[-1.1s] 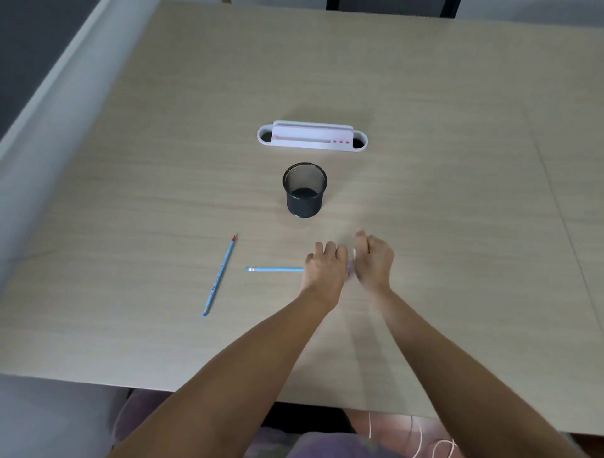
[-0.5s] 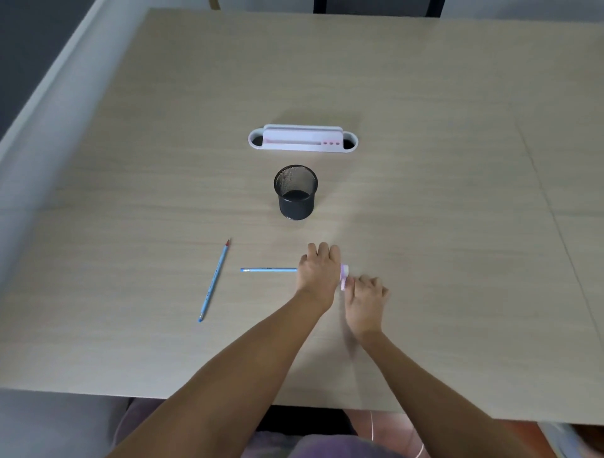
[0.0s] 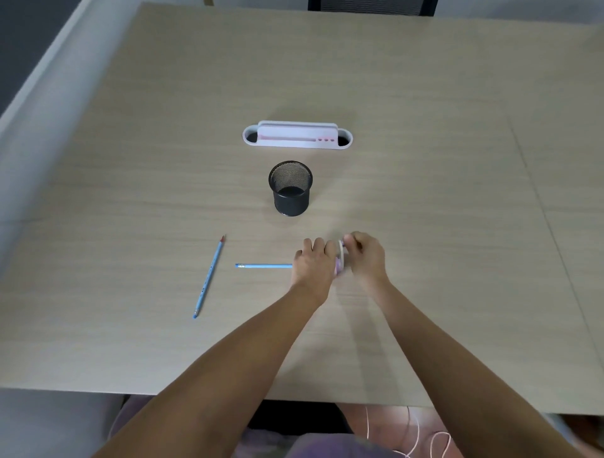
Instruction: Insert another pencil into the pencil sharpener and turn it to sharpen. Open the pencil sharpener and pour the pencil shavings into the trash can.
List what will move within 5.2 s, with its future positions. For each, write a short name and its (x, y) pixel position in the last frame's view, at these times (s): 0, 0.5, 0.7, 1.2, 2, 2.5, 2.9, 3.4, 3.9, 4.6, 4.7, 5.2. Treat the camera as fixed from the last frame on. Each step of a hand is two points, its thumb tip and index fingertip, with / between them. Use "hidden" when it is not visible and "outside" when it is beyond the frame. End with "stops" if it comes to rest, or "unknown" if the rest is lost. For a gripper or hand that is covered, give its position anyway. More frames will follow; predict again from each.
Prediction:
blue pencil: (270, 266) (270, 266) (270, 266) (270, 266) (257, 270) (261, 267) (240, 263) (221, 271) (217, 275) stops
purple pencil sharpener: (336, 264) (338, 268) (337, 266) (338, 270) (317, 275) (317, 273) (314, 273) (312, 272) (313, 271) (314, 272) (312, 273) hidden
pink shavings drawer: hidden hidden hidden hidden hidden hidden hidden hidden hidden (270, 272) (247, 275) (48, 421)
left hand: (317, 277)/(322, 251) (314, 283)/(321, 253) (317, 280)/(322, 252) (313, 283)/(321, 253) (298, 266)/(297, 268) (302, 269)/(278, 277) (237, 266)/(238, 260) (218, 275)/(215, 272) (313, 295)/(307, 257) (270, 292)/(265, 266) (251, 295)/(240, 270) (75, 424)/(38, 425)
right hand: (350, 241)/(346, 255) (355, 282)/(349, 297) (356, 244)/(348, 261) (346, 273)/(339, 279) (325, 278)/(324, 264) (323, 277)/(321, 257) (323, 275)/(320, 255) (321, 277)/(320, 252) (323, 277)/(320, 254) (326, 276)/(324, 258) (320, 279)/(322, 249) (103, 345)/(87, 317)

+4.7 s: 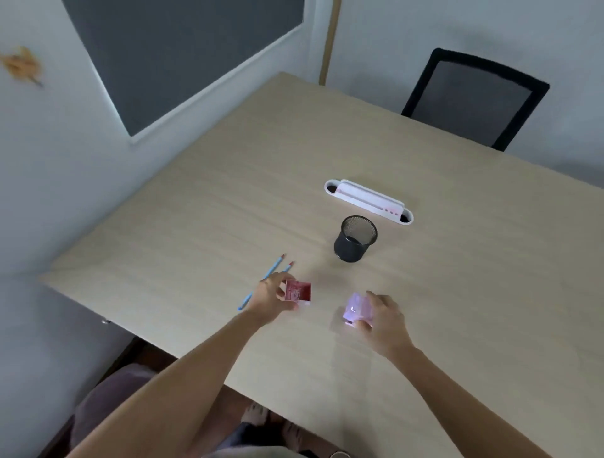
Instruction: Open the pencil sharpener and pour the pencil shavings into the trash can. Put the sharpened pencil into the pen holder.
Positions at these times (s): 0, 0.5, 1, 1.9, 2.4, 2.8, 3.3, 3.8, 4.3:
pink shavings drawer: (298, 292) (106, 340) (59, 412) (54, 414) (42, 431) (15, 429) (163, 280) (332, 305) (343, 306)
left hand: (295, 310)/(294, 285) (123, 353)/(98, 340) (55, 406)/(65, 424) (47, 413)/(65, 423) (31, 427)/(41, 441) (9, 424)/(19, 447) (170, 297)/(151, 281) (326, 318)/(329, 297) (352, 327)/(350, 306)
right hand: (359, 320)/(367, 296) (171, 298)/(169, 271) (116, 340)/(114, 303) (122, 340)/(111, 301) (125, 339)/(110, 301) (121, 328)/(120, 296) (293, 259)/(295, 247) (365, 322)/(372, 314) (366, 311)/(369, 312)

